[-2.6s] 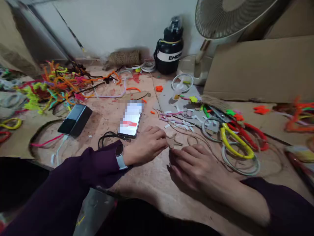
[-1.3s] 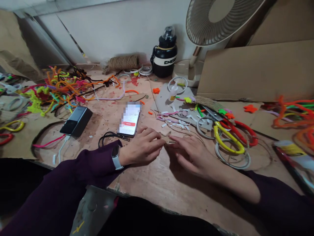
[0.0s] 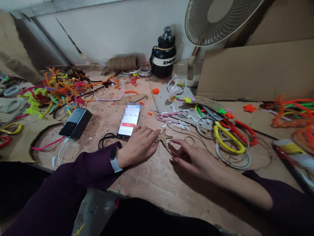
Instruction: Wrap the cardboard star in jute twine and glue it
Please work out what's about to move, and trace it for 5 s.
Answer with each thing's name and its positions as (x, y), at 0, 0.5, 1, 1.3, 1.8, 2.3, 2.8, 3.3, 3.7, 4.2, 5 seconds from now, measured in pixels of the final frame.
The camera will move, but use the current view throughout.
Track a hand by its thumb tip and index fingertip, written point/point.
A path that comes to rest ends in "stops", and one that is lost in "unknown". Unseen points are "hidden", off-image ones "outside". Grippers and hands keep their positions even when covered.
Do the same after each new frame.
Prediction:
cardboard star: (163, 137) (169, 141) (171, 144) (168, 143) (167, 141) (167, 138) (168, 132) (166, 133) (166, 142) stops
jute twine strand: (170, 151) (174, 157) (167, 153) (165, 152) (164, 149) (164, 144) (165, 139) (164, 140) (162, 150) (165, 147) (189, 131)
left hand: (157, 142)/(160, 132) (164, 149)/(164, 135) (168, 144)/(173, 139) (160, 142)/(168, 141) (156, 147)/(162, 143) (163, 146)/(164, 141) (165, 144)/(164, 135) (164, 140)/(166, 131) (161, 153)/(167, 142) (162, 149)/(166, 143) (161, 146)/(163, 144)
right hand: (175, 158)/(169, 142) (183, 165)/(176, 165) (176, 157)/(171, 156) (174, 153)/(170, 151) (171, 151)/(169, 150) (171, 145)/(169, 145) (171, 140)/(170, 142) (171, 141)/(170, 141) (170, 153)/(168, 153) (174, 147)/(171, 147) (171, 146)/(171, 148)

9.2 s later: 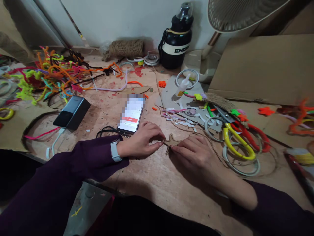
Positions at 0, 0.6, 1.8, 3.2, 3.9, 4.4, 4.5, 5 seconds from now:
jute twine strand: (196, 133) (196, 133) (196, 133) (200, 134) (201, 134) stops
left hand: (162, 143)/(164, 141) (162, 141)/(164, 141) (162, 140)/(162, 141) (165, 140)/(164, 139) (166, 138)/(169, 133) (170, 159)/(169, 137) stops

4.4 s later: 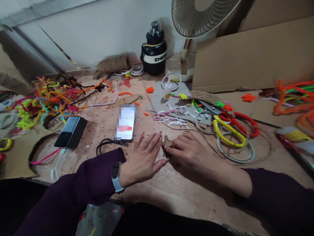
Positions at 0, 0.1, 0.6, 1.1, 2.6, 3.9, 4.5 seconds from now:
left hand: (167, 159)/(163, 138) (168, 160)/(163, 139) (168, 161)/(163, 139) (171, 166)/(165, 139) (173, 170)/(165, 140) (173, 180)/(167, 139) (173, 177)/(167, 137)
right hand: (170, 152)/(165, 150) (170, 152)/(166, 150) (169, 153)/(165, 150) (169, 154)/(166, 150) (172, 156)/(167, 152) (171, 154)/(167, 153) (171, 154)/(170, 155)

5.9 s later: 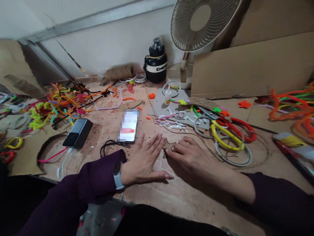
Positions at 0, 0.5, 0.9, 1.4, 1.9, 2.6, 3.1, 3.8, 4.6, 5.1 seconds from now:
cardboard star: (167, 146) (167, 146) (168, 147) (166, 146) (167, 146) (166, 145) (167, 146) (166, 146) (159, 149) (160, 148)
jute twine strand: (193, 134) (193, 135) (192, 135) (188, 133) (187, 134) (186, 134) (169, 155) (168, 155) (165, 155) (161, 155)
left hand: (170, 180)/(166, 140) (171, 181)/(167, 141) (171, 178)/(169, 142) (163, 153)/(164, 149) (163, 153)/(164, 151) (163, 153)/(166, 150) (162, 153)/(166, 150) (163, 153)/(166, 152) (159, 154)/(161, 140) (158, 154)/(162, 142)
right hand: (172, 156)/(167, 155) (172, 155)/(168, 153) (172, 153)/(173, 155) (174, 150)/(173, 152) (174, 150)/(174, 153) (174, 157)/(173, 158) (173, 158)/(173, 160) (174, 158)/(173, 162) (173, 157)/(174, 161) (170, 159)/(167, 160)

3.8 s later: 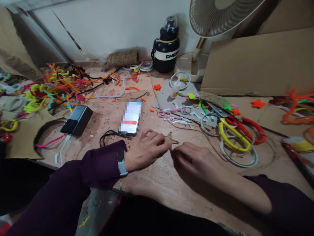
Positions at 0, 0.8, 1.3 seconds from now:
cardboard star: (170, 141) (163, 143) (163, 143)
jute twine strand: (171, 150) (168, 150) (164, 150)
left hand: (165, 148)/(168, 147) (162, 149)/(165, 135) (161, 148)/(165, 137)

